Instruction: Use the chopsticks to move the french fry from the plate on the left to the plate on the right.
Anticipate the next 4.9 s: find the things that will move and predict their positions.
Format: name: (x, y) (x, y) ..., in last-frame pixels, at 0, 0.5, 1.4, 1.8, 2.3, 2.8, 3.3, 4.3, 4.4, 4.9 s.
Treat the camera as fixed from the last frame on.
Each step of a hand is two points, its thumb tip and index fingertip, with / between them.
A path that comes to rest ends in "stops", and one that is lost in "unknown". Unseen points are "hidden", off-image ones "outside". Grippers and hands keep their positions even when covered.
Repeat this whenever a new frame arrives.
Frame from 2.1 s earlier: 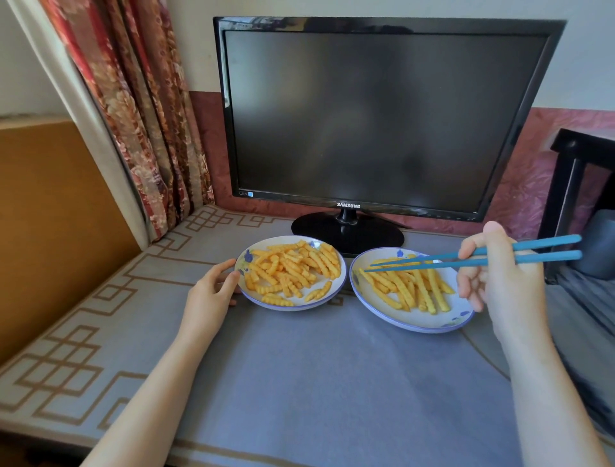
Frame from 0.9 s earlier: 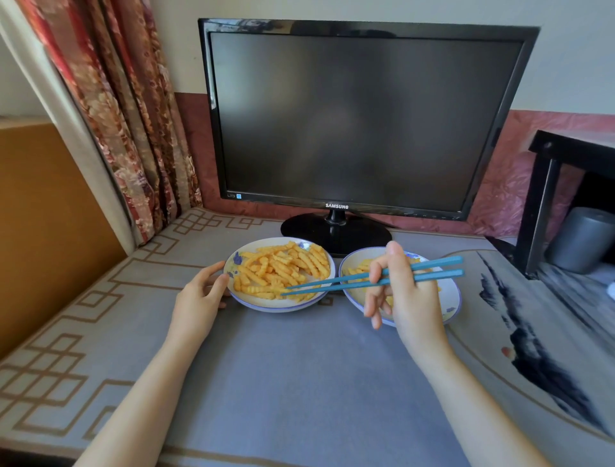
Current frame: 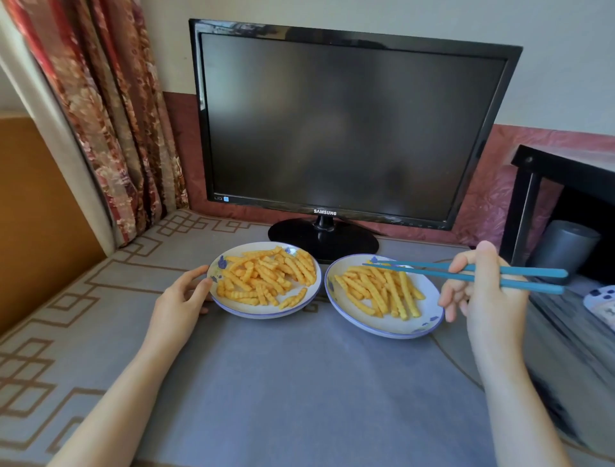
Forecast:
blue chopsticks: (466, 272) (364, 291) (397, 283) (387, 286) (385, 287) (460, 274) (437, 276) (447, 276) stops
crinkle-cut french fry: hidden hidden hidden hidden (297, 278) (357, 259) hidden hidden hidden hidden
right hand: (487, 244)/(457, 272) (376, 257)/(361, 296) (418, 256)/(397, 289) (401, 258)/(381, 291) (401, 263)/(381, 295) (481, 249)/(455, 275) (452, 248)/(424, 277) (463, 247)/(435, 279) (466, 247)/(440, 279) (467, 247)/(439, 275)

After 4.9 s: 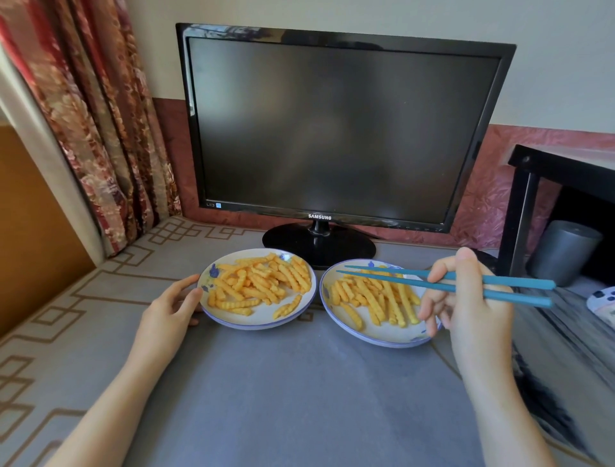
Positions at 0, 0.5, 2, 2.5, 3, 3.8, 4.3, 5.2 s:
blue chopsticks: (446, 281) (357, 298) (385, 290) (372, 289) (449, 279) (488, 280) (385, 294) (368, 293)
crinkle-cut french fry: hidden hidden (298, 280) (297, 280) (347, 254) (382, 270) hidden hidden
right hand: (464, 252)/(436, 282) (368, 272)/(348, 302) (402, 261)/(379, 298) (387, 261)/(366, 293) (471, 249)/(437, 280) (507, 250)/(475, 280) (393, 264)/(375, 298) (384, 267)/(361, 298)

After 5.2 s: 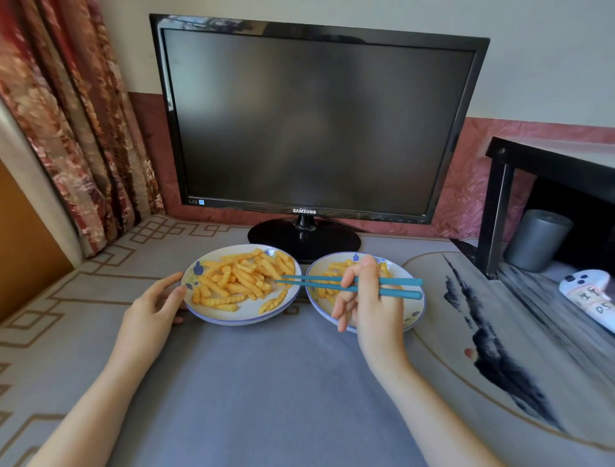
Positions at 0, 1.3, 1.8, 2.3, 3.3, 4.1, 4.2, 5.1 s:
blue chopsticks: (351, 284) (415, 269) (350, 279) (349, 277) (353, 284) (446, 268) (440, 269) (339, 292)
crinkle-cut french fry: hidden hidden hidden hidden (273, 280) (347, 263) (339, 267) hidden
right hand: (366, 258)/(344, 290) (433, 242)/(406, 271) (359, 252)/(342, 283) (363, 252)/(343, 283) (368, 254)/(347, 291) (465, 238)/(439, 269) (458, 237)/(434, 269) (352, 267)/(333, 297)

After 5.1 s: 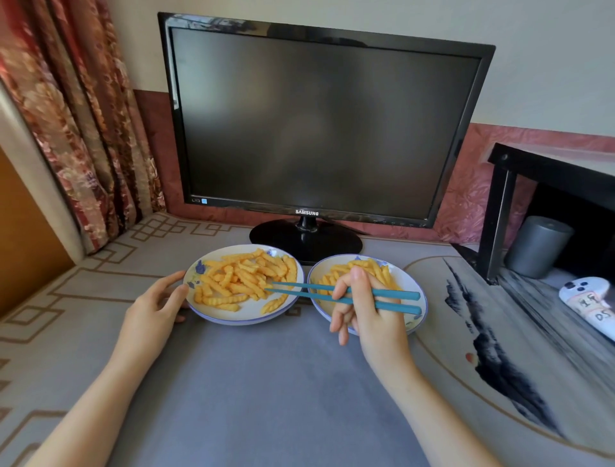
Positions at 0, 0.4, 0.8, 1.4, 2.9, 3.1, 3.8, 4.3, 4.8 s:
blue chopsticks: (343, 294) (336, 294) (358, 283) (339, 294) (383, 280) (425, 276) (446, 276) (356, 284) (366, 281)
long crinkle-cut french fry: hidden hidden hidden hidden (297, 273) (323, 267) (339, 303) stops
right hand: (357, 269)/(337, 298) (348, 269)/(328, 299) (378, 256)/(356, 287) (353, 266)/(332, 300) (397, 244)/(377, 288) (442, 245)/(416, 280) (466, 242)/(444, 272) (369, 253)/(354, 288) (392, 252)/(374, 283)

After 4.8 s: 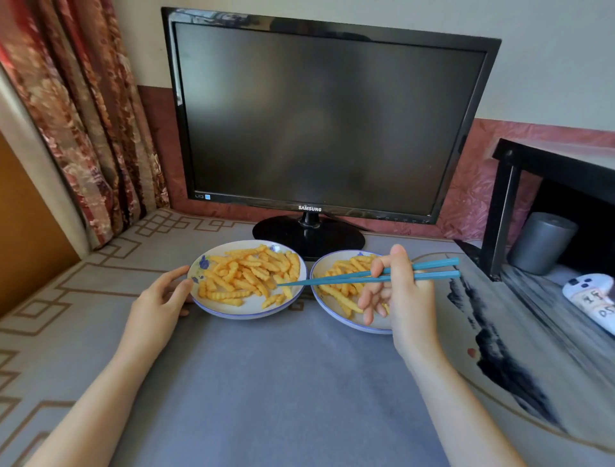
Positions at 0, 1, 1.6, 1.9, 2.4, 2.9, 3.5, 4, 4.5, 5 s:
blue chopsticks: (368, 276) (504, 283) (339, 259) (330, 271) (350, 267) (448, 249) (426, 248) (336, 277) (355, 272) (339, 275)
crinkle-cut french fry: (283, 286) (390, 270) hidden hidden hidden hidden hidden hidden hidden hidden
crinkle-cut french fry: hidden hidden hidden (257, 273) (268, 273) (349, 248) hidden hidden hidden hidden
crinkle-cut french fry: hidden hidden hidden hidden hidden hidden hidden (253, 279) (269, 282) (266, 282)
right hand: (394, 247)/(376, 278) (529, 255)/(496, 280) (357, 231)/(339, 261) (343, 243)/(325, 273) (368, 237)/(348, 270) (470, 223)/(443, 246) (443, 222)/(425, 246) (347, 247)/(332, 281) (370, 242)/(355, 275) (350, 244)/(334, 279)

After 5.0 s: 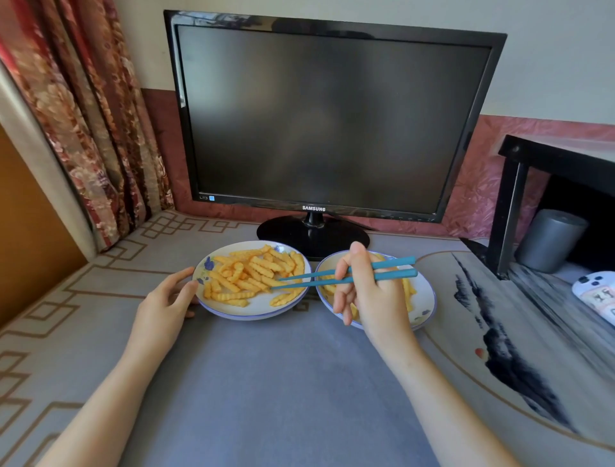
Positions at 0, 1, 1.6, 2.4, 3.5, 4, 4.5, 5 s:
blue chopsticks: (344, 275) (463, 257) (377, 264) (360, 266) (455, 252) (377, 262) (350, 272) (450, 247)
crinkle-cut french fry: (271, 282) (346, 275) hidden hidden hidden hidden hidden hidden
curved crinkle-cut french fry: (286, 297) (286, 297) (286, 297) (284, 292) (355, 291) hidden hidden hidden
short crinkle-cut french fry: hidden hidden hidden hidden (272, 292) (272, 292) (275, 292) (344, 245)
right hand: (355, 244)/(339, 279) (480, 227)/(464, 250) (394, 228)/(378, 259) (373, 233)/(359, 264) (469, 217)/(449, 249) (393, 227)/(376, 261) (367, 238)/(353, 272) (471, 218)/(447, 245)

